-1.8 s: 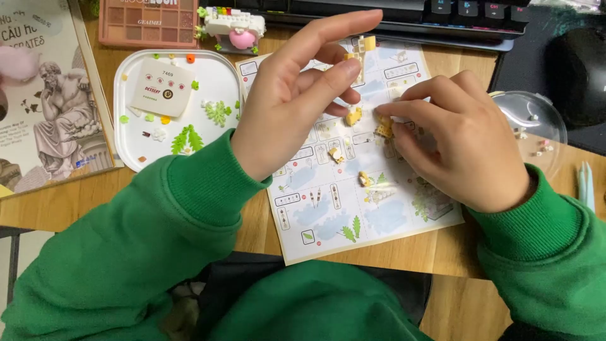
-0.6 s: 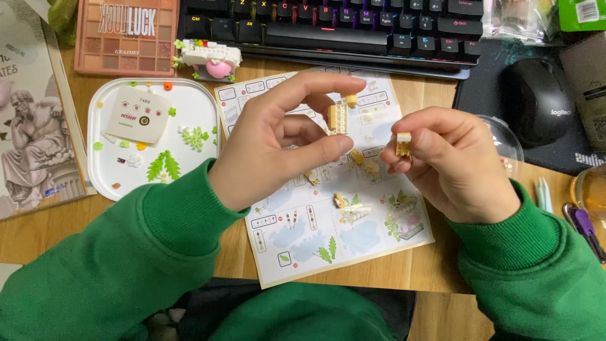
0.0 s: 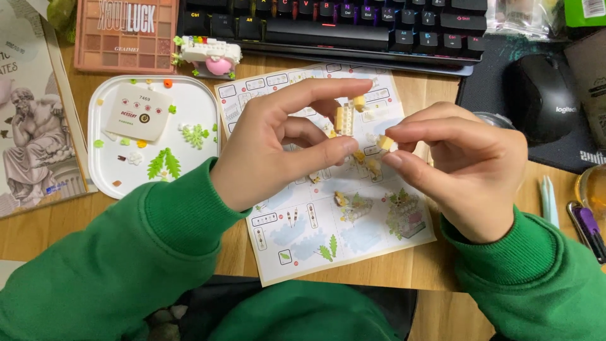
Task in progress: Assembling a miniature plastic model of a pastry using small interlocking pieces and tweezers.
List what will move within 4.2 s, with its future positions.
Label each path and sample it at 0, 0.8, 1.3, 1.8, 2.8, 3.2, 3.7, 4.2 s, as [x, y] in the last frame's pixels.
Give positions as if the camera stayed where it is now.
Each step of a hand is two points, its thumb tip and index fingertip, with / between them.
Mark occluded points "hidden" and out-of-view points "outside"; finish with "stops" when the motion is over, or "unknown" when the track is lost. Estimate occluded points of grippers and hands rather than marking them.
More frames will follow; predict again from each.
yellow and white brick pastry assembly: [347, 117] [359, 154] [356, 151] [356, 151] [363, 159] [369, 147] stops
small yellow and white brick piece: [385, 143] [376, 149] [365, 150] [366, 148] [374, 153] hidden hidden hidden
left hand: [352, 147]/[362, 85] [353, 172]/[372, 132] [350, 170]/[361, 127] [352, 165]/[362, 130] [369, 170]/[374, 137] [364, 160]/[372, 126] [355, 156]/[358, 105] [354, 160]/[357, 111]
right hand: [386, 156]/[395, 130] [376, 154]/[390, 140] [374, 150]/[379, 139] [372, 152]/[382, 144] [373, 163]/[377, 153] [374, 171]/[381, 148] [412, 160]/[387, 144] [368, 168]/[392, 148]

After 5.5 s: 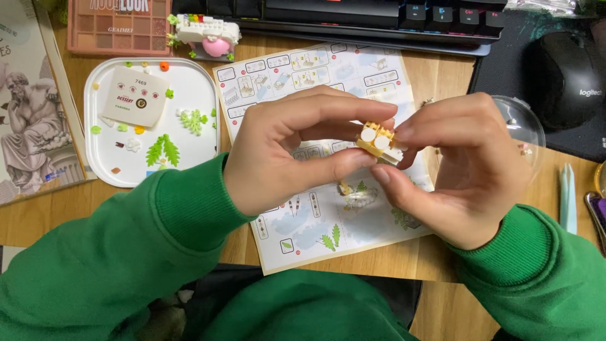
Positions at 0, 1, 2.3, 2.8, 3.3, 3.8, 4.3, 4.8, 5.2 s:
yellow and white brick pastry assembly: [380, 143] [384, 152] [368, 115] [346, 90] [337, 93] [338, 86] [341, 86] [348, 93] [361, 101]
small yellow brick piece with round white tile: hidden hidden [358, 141] [358, 141] [358, 141] [358, 141] [379, 138] [402, 135] [404, 131]
small yellow brick piece with round white tile: hidden hidden [370, 152] [370, 152] [370, 158] [368, 179] stops
left hand: [371, 162]/[388, 112] [366, 160]/[388, 122] [350, 123]/[363, 91] [327, 91]/[332, 67] [328, 80]/[344, 62] [330, 90]/[344, 53] [343, 118]/[348, 56] [346, 127]/[352, 64] [349, 133]/[365, 69]
right hand: [375, 164]/[410, 137] [389, 178]/[409, 149] [425, 125]/[426, 84] [404, 110]/[399, 100] [383, 161]/[364, 152] [381, 157]/[371, 147] [370, 143]/[358, 126] [410, 150]/[403, 115] [405, 135]/[411, 119]

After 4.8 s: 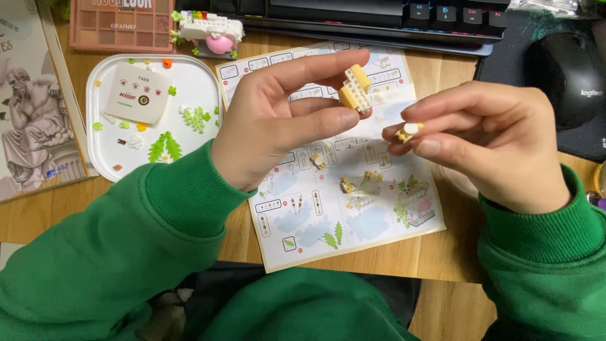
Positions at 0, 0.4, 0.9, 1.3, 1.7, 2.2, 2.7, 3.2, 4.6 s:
yellow and white brick pastry assembly: [356, 89] [369, 98] [376, 115] [376, 125] [374, 123] [376, 125] [372, 119] [369, 112] [370, 114]
small yellow brick piece with round white tile: [408, 132] [410, 128] [401, 135] [391, 139] [391, 146] [391, 133] [394, 128] [409, 114] [403, 126]
left hand: [354, 123]/[360, 60] [357, 129]/[373, 66] [359, 139]/[384, 83] [359, 142]/[391, 94] [362, 141]/[390, 90] [367, 144]/[391, 94] [367, 141]/[387, 87] [365, 135]/[381, 79] [358, 133]/[380, 83]
right hand: [417, 147]/[409, 112] [412, 132]/[417, 116] [403, 142]/[411, 127] [397, 144]/[397, 132] [398, 150]/[407, 137] [402, 135]/[398, 129] [401, 141]/[422, 122] [413, 120]/[409, 98] [406, 137]/[411, 114]

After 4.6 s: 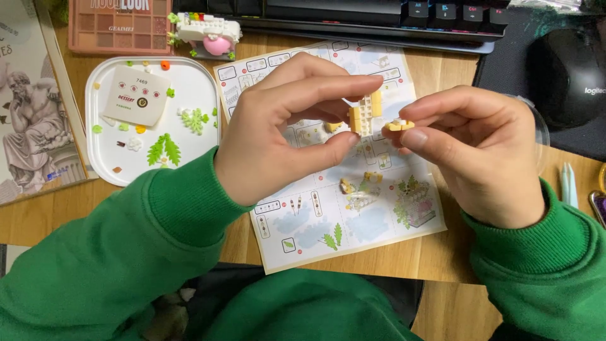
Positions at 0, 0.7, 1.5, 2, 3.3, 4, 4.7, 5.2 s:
small yellow brick piece with round white tile: [400, 125] [393, 126] [385, 140] [411, 131] [393, 128] [388, 128] [387, 125] [382, 125]
left hand: [353, 133]/[374, 82] [353, 132]/[374, 80] [356, 144]/[379, 97] [353, 136]/[372, 90] [356, 142]/[374, 87] [371, 155]/[372, 92] stops
right hand: [403, 136]/[408, 113] [395, 142]/[405, 111] [388, 156]/[407, 133] [401, 143]/[437, 140] [400, 138]/[411, 120] [391, 136]/[392, 123] [391, 133]/[390, 124] [386, 131]/[387, 123]

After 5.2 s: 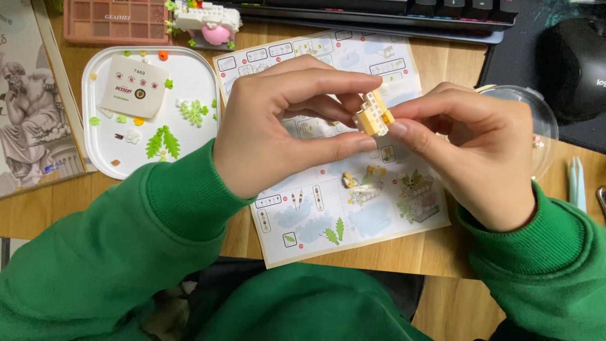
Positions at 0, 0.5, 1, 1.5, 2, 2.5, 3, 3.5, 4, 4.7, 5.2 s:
yellow and white brick pastry assembly: [373, 114] [368, 116] [359, 118] [362, 115] [362, 116] [358, 104] [351, 113] [352, 108] [351, 96] [343, 80] [339, 69]
small yellow brick piece with round white tile: [387, 117] [382, 112] [373, 111] [376, 109] [376, 109] [371, 95] [368, 105] [368, 100] [368, 86] [359, 71] [354, 58]
tiny white brick: hidden hidden hidden hidden hidden hidden hidden [419, 184] [404, 176] [409, 173] hidden
left hand: [373, 144]/[376, 83] [375, 151]/[357, 91] [375, 148]/[379, 98] [374, 145]/[380, 91] [375, 145]/[381, 98] [367, 142]/[372, 90] [355, 161]/[368, 101] [369, 152]/[370, 90] [369, 134]/[367, 73] [362, 115]/[359, 58] [358, 103]/[355, 46]
right hand: [391, 123]/[392, 115] [403, 113]/[387, 109] [417, 118]/[381, 103] [401, 122]/[383, 103] [399, 125]/[387, 101] [465, 140]/[452, 122] [532, 202]/[521, 213] [445, 202]/[442, 185] [413, 183]/[411, 172] [418, 169]/[424, 167] [382, 157]/[381, 148]

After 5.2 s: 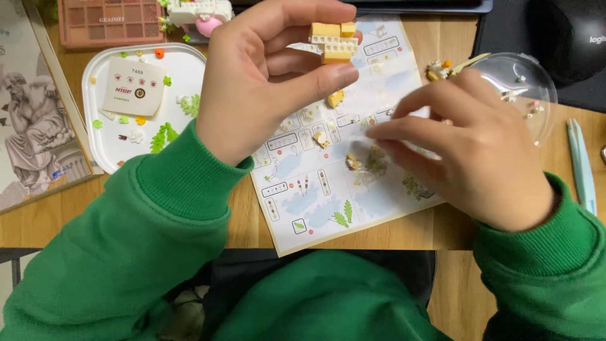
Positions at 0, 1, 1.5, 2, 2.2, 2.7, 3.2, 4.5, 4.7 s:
yellow and white brick pastry assembly: [333, 43] [346, 56] [307, 24] [334, 103] [321, 92] [304, 87] [314, 117] [303, 111] [303, 112]
small yellow brick piece with round white tile: [347, 29] [360, 47] [319, 13] hidden hidden hidden hidden hidden hidden
left hand: [355, 74]/[347, 17] [360, 85]/[360, 38] [325, 49]/[318, 3] [334, 124]/[347, 98] [326, 113]/[334, 89] [309, 112]/[317, 83] [311, 133]/[325, 117] [299, 131]/[316, 108] [299, 132]/[316, 110]
right hand: [383, 133]/[381, 124] [359, 123]/[376, 110] [416, 79]/[426, 73] [492, 37]/[494, 38] [546, 11]/[541, 22] [457, 84]/[472, 80] [420, 119]/[423, 112] stops

